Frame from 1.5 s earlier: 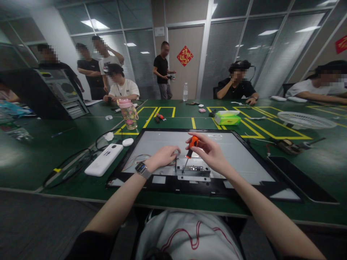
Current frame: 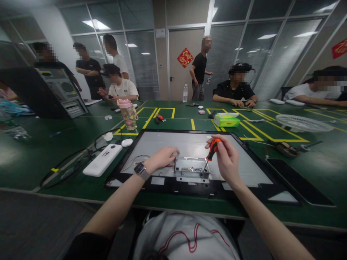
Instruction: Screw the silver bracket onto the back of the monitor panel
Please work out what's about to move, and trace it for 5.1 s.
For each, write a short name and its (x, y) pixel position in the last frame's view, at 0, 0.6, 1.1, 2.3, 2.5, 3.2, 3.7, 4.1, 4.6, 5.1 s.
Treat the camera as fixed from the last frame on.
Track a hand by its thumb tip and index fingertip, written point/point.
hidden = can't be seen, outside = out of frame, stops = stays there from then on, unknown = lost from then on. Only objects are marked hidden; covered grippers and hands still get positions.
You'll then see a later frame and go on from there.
right hand: (217, 141)/(211, 137) (220, 143)/(215, 142) (220, 142)/(213, 134) (215, 146)/(212, 142) (218, 145)/(212, 141) (217, 146)/(211, 140) (215, 146)/(212, 142) (221, 144)/(214, 143) (218, 145)/(214, 142) (221, 145)/(216, 145)

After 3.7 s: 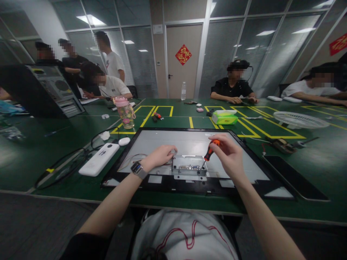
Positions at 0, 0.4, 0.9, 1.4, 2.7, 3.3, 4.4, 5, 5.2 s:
orange and black screwdriver: (209, 153) (209, 153) (209, 153) (209, 155) (208, 152) (209, 150) (190, 152) stops
right hand: (212, 143)/(209, 140) (218, 142)/(210, 141) (215, 142)/(211, 140) (218, 143)/(213, 143) (213, 145)/(208, 136) (209, 146)/(211, 130) (190, 148)/(192, 138) stops

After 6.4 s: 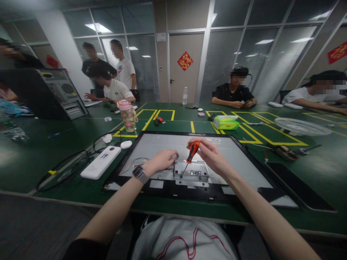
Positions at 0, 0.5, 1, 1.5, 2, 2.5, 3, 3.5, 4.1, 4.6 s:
right hand: (198, 145)/(192, 144) (193, 149)/(189, 140) (195, 149)/(189, 138) (194, 149)/(188, 140) (194, 149)/(189, 142) (198, 148)/(192, 146) (199, 147)/(193, 147) (199, 149)/(195, 152) (193, 152)/(191, 144) (198, 147)/(193, 146)

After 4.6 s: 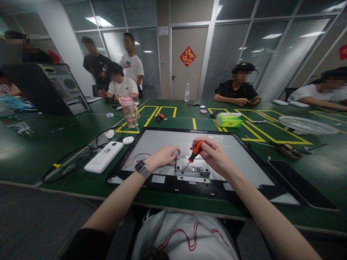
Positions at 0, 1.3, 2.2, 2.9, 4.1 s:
right hand: (201, 143)/(196, 142) (200, 146)/(194, 144) (197, 146)/(194, 140) (198, 143)/(192, 136) (201, 143)/(194, 139)

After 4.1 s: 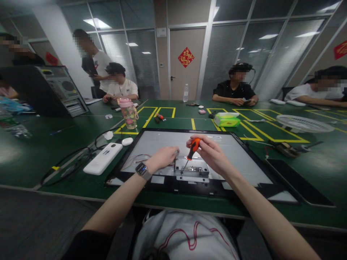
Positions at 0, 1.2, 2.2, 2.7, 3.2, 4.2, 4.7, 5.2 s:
right hand: (199, 142)/(192, 140) (196, 144)/(192, 136) (196, 145)/(191, 140) (195, 146)/(189, 135) (195, 146)/(189, 135) (192, 148)/(190, 134) (192, 150)/(193, 145) (199, 147)/(194, 146)

